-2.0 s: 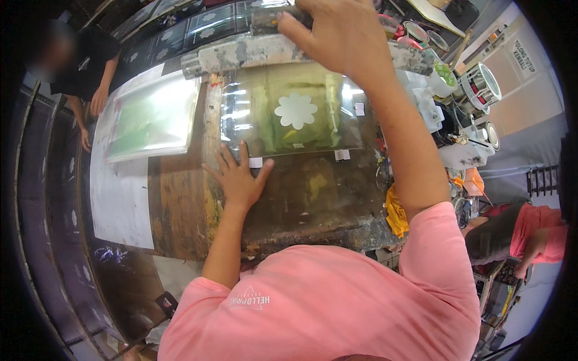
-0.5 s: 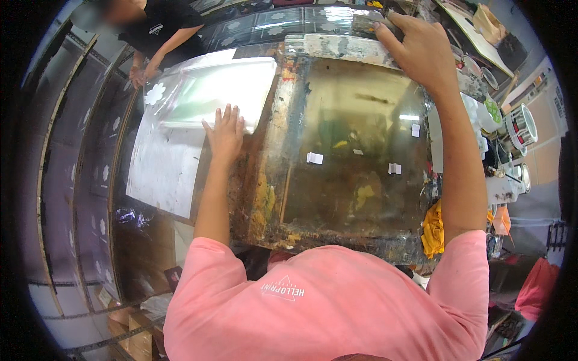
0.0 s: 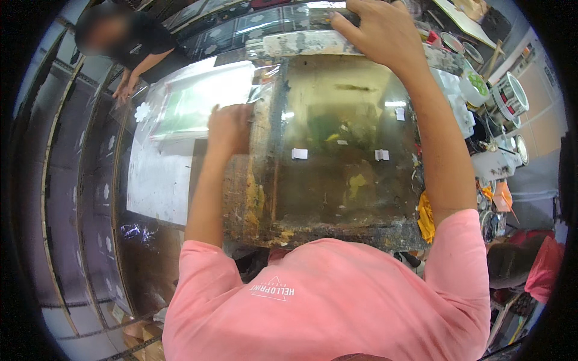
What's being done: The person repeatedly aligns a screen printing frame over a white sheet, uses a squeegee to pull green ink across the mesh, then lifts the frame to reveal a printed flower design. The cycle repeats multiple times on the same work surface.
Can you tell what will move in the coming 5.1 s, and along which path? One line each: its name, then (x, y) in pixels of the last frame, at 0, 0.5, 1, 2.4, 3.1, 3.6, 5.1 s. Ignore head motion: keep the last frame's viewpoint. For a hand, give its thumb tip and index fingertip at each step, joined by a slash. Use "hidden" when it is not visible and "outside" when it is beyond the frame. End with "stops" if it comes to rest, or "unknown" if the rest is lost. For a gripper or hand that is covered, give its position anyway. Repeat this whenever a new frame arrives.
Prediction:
screen printing frame with green mesh: (339, 42) (341, 38) (339, 38) (342, 104) (342, 99) (347, 88) (328, 37)
squeegee: (339, 16) hidden hidden (345, 86) (348, 97) (353, 105) (337, 11)
clear plastic sheet: (217, 101) (332, 114) (338, 117) hidden hidden (337, 142) (195, 106)
left hand: (245, 106)/(242, 112) (382, 174)/(368, 128) (388, 182)/(376, 135) (315, 175)/(285, 140) (315, 169)/(281, 136) (302, 124)/(268, 105) (176, 126)/(155, 122)
right hand: (336, 19)/(360, 22) (335, 8)/(359, 16) (332, 4)/(360, 14) (329, 93)/(340, 87) (335, 103)/(345, 96) (342, 109)/(355, 99) (336, 15)/(350, 3)

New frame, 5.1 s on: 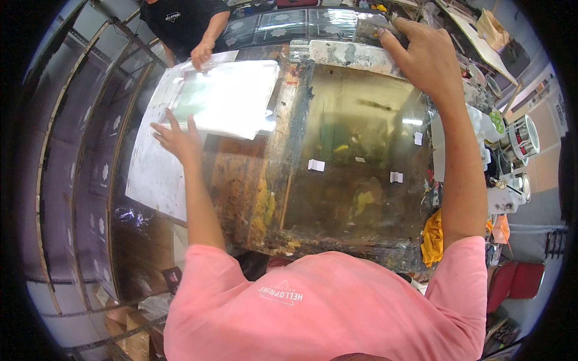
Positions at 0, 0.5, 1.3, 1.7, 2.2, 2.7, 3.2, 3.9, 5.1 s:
screen printing frame with green mesh: (370, 54) (372, 57) (389, 60) (381, 55) (377, 84) (366, 119) (365, 118) (368, 115) (380, 50)
squeegee: (384, 29) (383, 33) hidden hidden (376, 56) (368, 167) (370, 96) (373, 132) (376, 24)
clear plastic sheet: (215, 97) (169, 80) hidden hidden hidden hidden hidden hidden hidden
clear plastic sheet: hidden (221, 96) (358, 128) (360, 132) (361, 134) hidden hidden hidden (380, 121)
left hand: (191, 116)/(169, 108) (239, 118)/(235, 110) (389, 193)/(384, 146) (392, 200)/(388, 152) (334, 116)/(304, 88) (327, 181)/(302, 148) (326, 186)/(303, 149) (328, 181)/(302, 143) (336, 128)/(312, 107)
right hand: (384, 34)/(397, 23) (380, 35)/(396, 28) (384, 26)/(401, 35) (382, 20)/(400, 34) (372, 56)/(393, 54) (357, 173)/(364, 164) (355, 99)/(362, 92) (359, 138)/(370, 130) (383, 21)/(401, 32)

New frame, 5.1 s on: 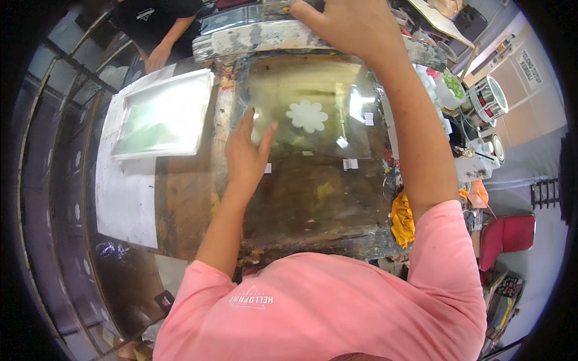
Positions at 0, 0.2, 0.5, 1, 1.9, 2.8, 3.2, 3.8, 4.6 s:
screen printing frame with green mesh: (303, 36) (306, 40) (291, 41) (296, 40) (306, 52) (301, 43) (294, 42) (309, 108) (308, 106)
squeegee: (294, 9) (302, 12) (308, 12) (311, 9) hidden hidden hidden (318, 159) (312, 62)
clear plastic sheet: (306, 116) (285, 104) (199, 106) (129, 95) (129, 95) hidden hidden hidden hidden
clear plastic sheet: hidden hidden hidden (163, 119) (295, 124) (303, 122) (299, 121) hidden hidden
left hand: (275, 127)/(249, 110) (229, 117)/(213, 99) (155, 125)/(143, 111) (189, 136)/(177, 120) (323, 179)/(305, 138) (357, 186)/(344, 138) (345, 161)/(327, 124) (281, 181)/(249, 153) (284, 185)/(247, 147)
right hand: (299, 4)/(325, 12) (301, 10)/(326, 11) (305, 15)/outside (309, 17)/(325, 1) (294, 22)/(324, 24) (298, 12)/(327, 18) (302, 18)/(324, 9) (305, 170)/(314, 160) (298, 68)/(306, 61)

